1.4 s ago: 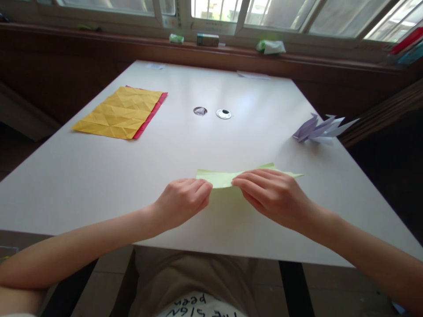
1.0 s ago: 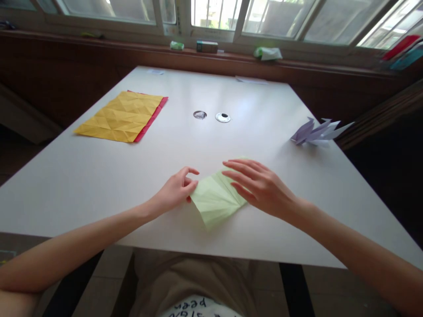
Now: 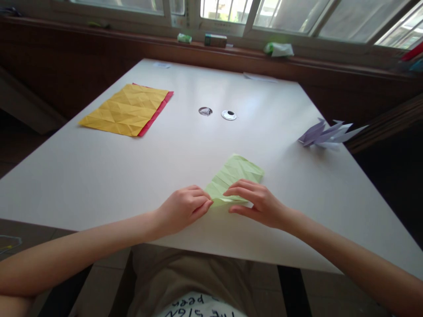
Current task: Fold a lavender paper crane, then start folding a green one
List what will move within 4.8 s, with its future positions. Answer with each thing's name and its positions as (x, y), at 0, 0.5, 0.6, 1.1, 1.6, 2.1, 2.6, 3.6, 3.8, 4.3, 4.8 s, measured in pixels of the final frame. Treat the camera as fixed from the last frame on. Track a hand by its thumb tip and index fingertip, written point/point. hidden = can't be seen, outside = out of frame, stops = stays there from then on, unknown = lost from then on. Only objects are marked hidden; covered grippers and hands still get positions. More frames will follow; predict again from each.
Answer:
light green origami paper: (231, 179) (228, 177) (226, 177) (226, 172) (223, 175) (223, 179) (222, 178) (223, 178) (223, 177) (223, 176) (226, 174)
left hand: (211, 203)/(211, 210) (200, 208)/(207, 200) (200, 210)/(209, 206) (206, 227)/(222, 217) (196, 216)/(211, 220) (197, 217)/(212, 214) (199, 219)/(213, 212) (198, 228)/(209, 228) (197, 226)/(209, 227) (208, 220)/(220, 215) (218, 215)/(226, 210)
right hand: (230, 209)/(226, 198) (221, 190)/(224, 192) (221, 189)/(221, 185) (223, 187)/(215, 189) (222, 184)/(217, 186) (222, 184)/(218, 187) (222, 184)/(217, 187) (221, 185)/(217, 188) (222, 185)/(217, 187) (222, 185)/(218, 188) (225, 186)/(223, 190)

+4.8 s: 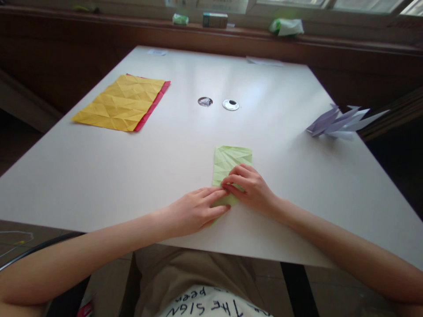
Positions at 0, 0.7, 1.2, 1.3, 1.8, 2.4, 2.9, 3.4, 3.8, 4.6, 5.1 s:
light green origami paper: (228, 171) (234, 178) (234, 178) (234, 178) (234, 178) (235, 179) (235, 180) (234, 180) (242, 189) stops
right hand: (227, 184)/(225, 187) (248, 215)/(237, 204) (262, 202)/(252, 193) (262, 201)/(252, 192) (265, 198)/(256, 190) (266, 197)/(257, 190) (266, 197)/(257, 191) (262, 201)/(256, 194) (255, 220)/(251, 213) (242, 212)/(236, 207) (244, 211)/(237, 208)

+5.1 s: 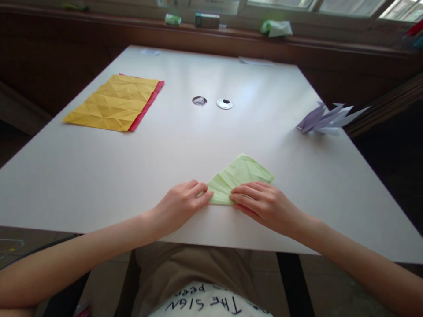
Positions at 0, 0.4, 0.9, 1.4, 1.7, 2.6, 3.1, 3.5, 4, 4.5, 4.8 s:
light green origami paper: (237, 180) (238, 180) (239, 179) (239, 182) (238, 182) (241, 193) (241, 199) (241, 200) (240, 206) stops
left hand: (206, 203)/(210, 197) (211, 203)/(211, 197) (206, 198)/(207, 199) (215, 204)/(215, 200) (214, 205)/(216, 200) (210, 206)/(214, 205) (211, 198)/(213, 202) (204, 197)/(222, 194) (214, 217)/(223, 200) (214, 222)/(221, 199) (212, 223)/(220, 200)
right hand: (237, 203)/(232, 201) (240, 204)/(233, 201) (243, 201)/(239, 203) (243, 205)/(239, 205) (239, 209)/(238, 205) (242, 206)/(243, 212) (237, 191)/(245, 196) (235, 183)/(242, 187) (233, 184)/(237, 187) (230, 184)/(235, 187) (229, 181)/(235, 184)

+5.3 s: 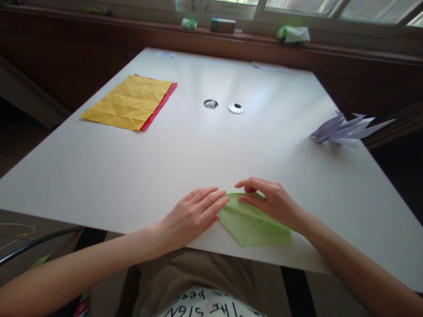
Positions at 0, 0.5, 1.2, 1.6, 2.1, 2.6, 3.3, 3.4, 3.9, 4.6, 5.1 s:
left hand: (217, 216)/(229, 200) (216, 212)/(221, 212) (220, 198)/(225, 199) (224, 205)/(228, 197) (225, 206)/(229, 198) (226, 205)/(229, 205) (225, 205)/(225, 199) (226, 205)/(226, 199) (226, 205)/(226, 198) (225, 206)/(226, 204) (223, 228)/(229, 209)
right hand: (241, 195)/(237, 188) (244, 221)/(242, 214) (243, 201)/(243, 205) (241, 199)/(241, 201) (242, 195)/(242, 199) (240, 198)/(239, 197) (234, 201)/(236, 199) stops

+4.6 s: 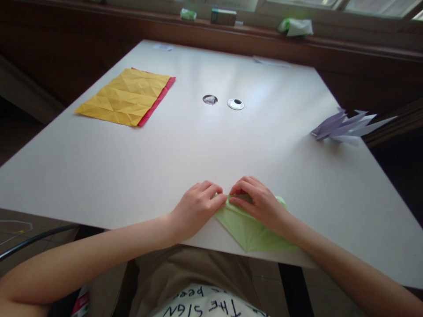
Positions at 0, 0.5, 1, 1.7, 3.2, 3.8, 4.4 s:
left hand: (223, 204)/(224, 202) (221, 227)/(227, 207) (219, 232)/(222, 206) (210, 230)/(215, 207) (226, 229)/(225, 204) stops
right hand: (231, 197)/(234, 197) (232, 196)/(234, 198) (232, 196)/(234, 198) (233, 197)/(235, 199) (241, 202)/(248, 198) (242, 196)/(247, 200) (234, 199)/(239, 201)

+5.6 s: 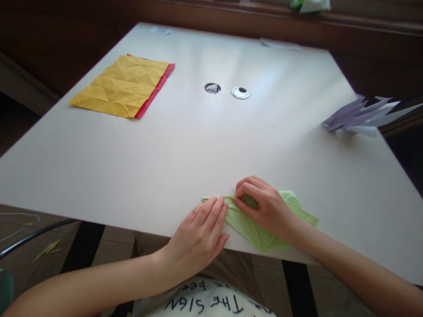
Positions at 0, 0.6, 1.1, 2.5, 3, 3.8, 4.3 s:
light green origami paper: (258, 225) (259, 226) (258, 226) (253, 156) (246, 141) (245, 128) (244, 128)
left hand: (226, 234)/(229, 206) (219, 236)/(221, 207) (221, 234)/(221, 206) (217, 151)/(221, 138) (212, 142)/(218, 126) (213, 134)/(220, 121) (213, 132)/(220, 121)
right hand: (237, 196)/(239, 202) (238, 196)/(241, 202) (240, 196)/(242, 203) (237, 134)/(238, 137) (235, 121)/(235, 124) (235, 116)/(236, 117) (236, 117)/(236, 118)

